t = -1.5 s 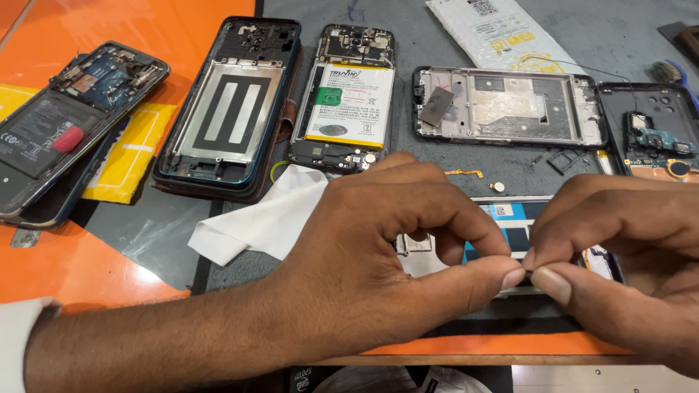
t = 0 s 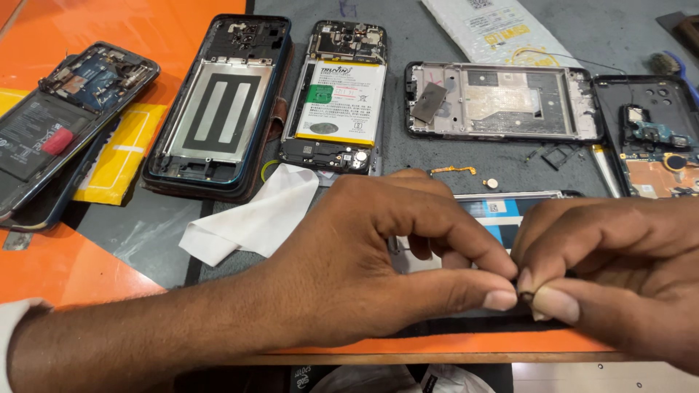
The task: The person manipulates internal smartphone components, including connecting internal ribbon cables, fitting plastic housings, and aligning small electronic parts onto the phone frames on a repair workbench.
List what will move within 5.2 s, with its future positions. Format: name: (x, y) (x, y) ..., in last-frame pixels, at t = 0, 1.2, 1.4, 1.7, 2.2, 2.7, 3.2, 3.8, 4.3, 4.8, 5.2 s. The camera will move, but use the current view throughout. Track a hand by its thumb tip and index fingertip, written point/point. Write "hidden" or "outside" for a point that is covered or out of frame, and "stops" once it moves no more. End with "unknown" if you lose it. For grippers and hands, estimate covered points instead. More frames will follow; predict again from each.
small round silver vibration motor: (491, 183) hidden hidden hidden outside outside outside (557, 388) (562, 386) stops
tiny black pad: (525, 297) (609, 230) (611, 225) (598, 264) (569, 353) outside outside (564, 388) (560, 382) hidden hidden
left hand: (503, 307)/(500, 282) (483, 194)/(487, 186) (505, 197)/(509, 179) (554, 323)/(557, 297) outside/(599, 340) outside/(596, 295) outside/(582, 334) outside/(551, 334) outside/(555, 327) stops
right hand: (547, 296)/(536, 293) (624, 231)/(623, 229) (629, 231)/(627, 227) (626, 249)/(640, 232) (569, 345)/(607, 356) (558, 376)/(601, 389) (553, 382)/(588, 386) (541, 381)/(572, 377) (541, 390)/(581, 382) (544, 384)/(573, 378) (550, 366)/(590, 366)

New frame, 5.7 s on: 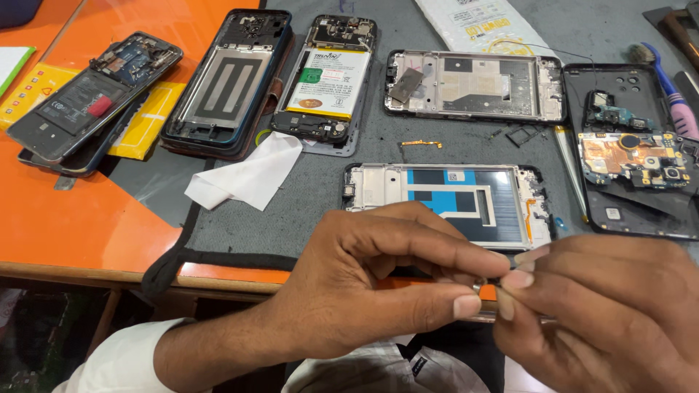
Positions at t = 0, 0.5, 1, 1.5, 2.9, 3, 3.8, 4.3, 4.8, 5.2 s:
small round silver vibration motor: (478, 286) (477, 287) (483, 289) (479, 288) (468, 279) (463, 275) (524, 358) (528, 163) (510, 153) hidden
left hand: (467, 312)/(491, 265) (460, 303)/(477, 268) (461, 305)/(476, 274) (461, 309)/(479, 271) (445, 293)/(458, 267) (444, 287)/(461, 256) (501, 375)/(522, 162) (396, 325)/(409, 257) (372, 242)/(399, 153) (365, 233)/(385, 153)
right hand: (490, 279)/(530, 281) (488, 296)/(510, 281) (494, 294)/(524, 283) (491, 293)/(522, 283) (494, 304)/(488, 271) (490, 302)/(480, 273) (528, 357)/(537, 333) (543, 169)/(548, 150) (526, 158)/(533, 146) (532, 161)/(536, 149)

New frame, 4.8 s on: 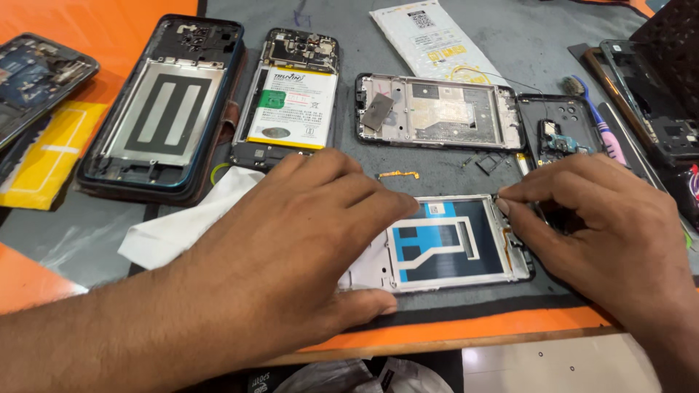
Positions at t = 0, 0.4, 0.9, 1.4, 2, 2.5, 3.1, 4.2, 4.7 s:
left hand: (385, 312)/(410, 214) (377, 303)/(394, 212) (381, 301)/(390, 218) (383, 302)/(391, 221) (364, 305)/(377, 228) (358, 270)/(392, 250) (391, 316)/(397, 227) (387, 306)/(390, 222) (385, 312)/(388, 230)
right hand: (510, 205)/(516, 194) (514, 207)/(517, 195) (506, 204)/(510, 185) (508, 204)/(510, 184) (518, 230)/(516, 212) (497, 225)/(497, 217) (517, 199)/(511, 186) (522, 220)/(511, 202) (521, 215)/(517, 194)

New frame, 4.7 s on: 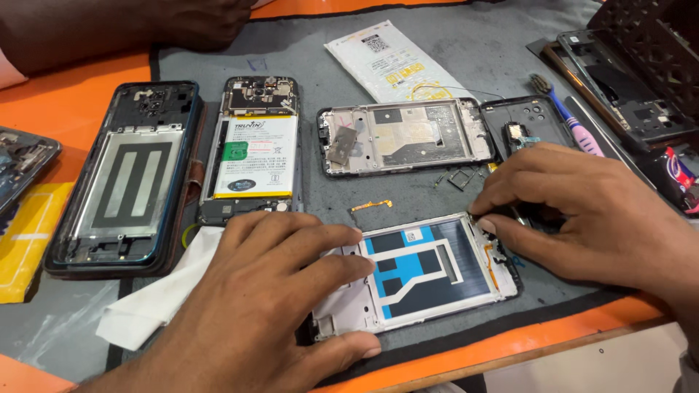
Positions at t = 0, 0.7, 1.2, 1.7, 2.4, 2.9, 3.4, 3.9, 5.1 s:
left hand: (370, 357)/(362, 272) (366, 360)/(356, 276) (366, 353)/(359, 272) (363, 351)/(355, 267) (367, 349)/(357, 268) (367, 349)/(357, 265) (368, 350)/(354, 267) (366, 338)/(351, 266) (321, 293)/(345, 269)
right hand: (491, 229)/(483, 209) (505, 230)/(481, 219) (487, 230)/(477, 212) (482, 227)/(473, 210) (493, 220)/(476, 204) (481, 218)/(477, 198) (480, 222)/(463, 207) (493, 209)/(480, 195) (657, 99)/(668, 83)

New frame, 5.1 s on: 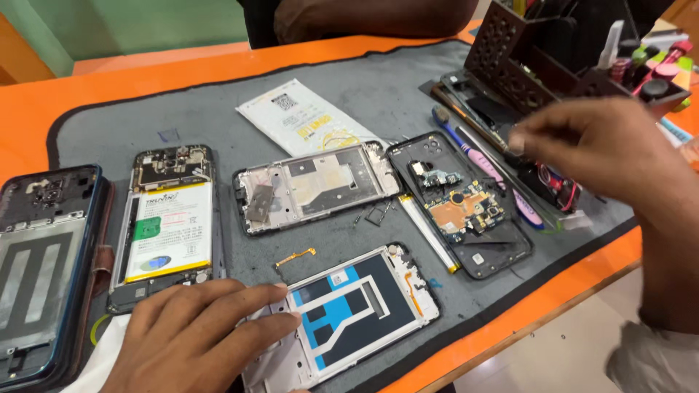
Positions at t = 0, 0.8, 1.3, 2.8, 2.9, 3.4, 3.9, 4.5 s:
metal tweezers: (494, 156) (555, 159) (602, 156) (457, 184) (456, 183) (462, 186) (464, 197) (463, 198)
left hand: (263, 352)/(285, 322) outside/(286, 324) outside/(278, 332) (301, 392)/(283, 327) (301, 392)/(283, 327) outside/(284, 326) outside/(282, 325) outside/(284, 329)
right hand: (515, 135)/(521, 121) (519, 139)/(522, 138) (593, 187)/(591, 193) (430, 220)/(431, 170) (431, 223)/(433, 170) (435, 224)/(441, 170) (434, 225)/(439, 181) (427, 224)/(426, 191)

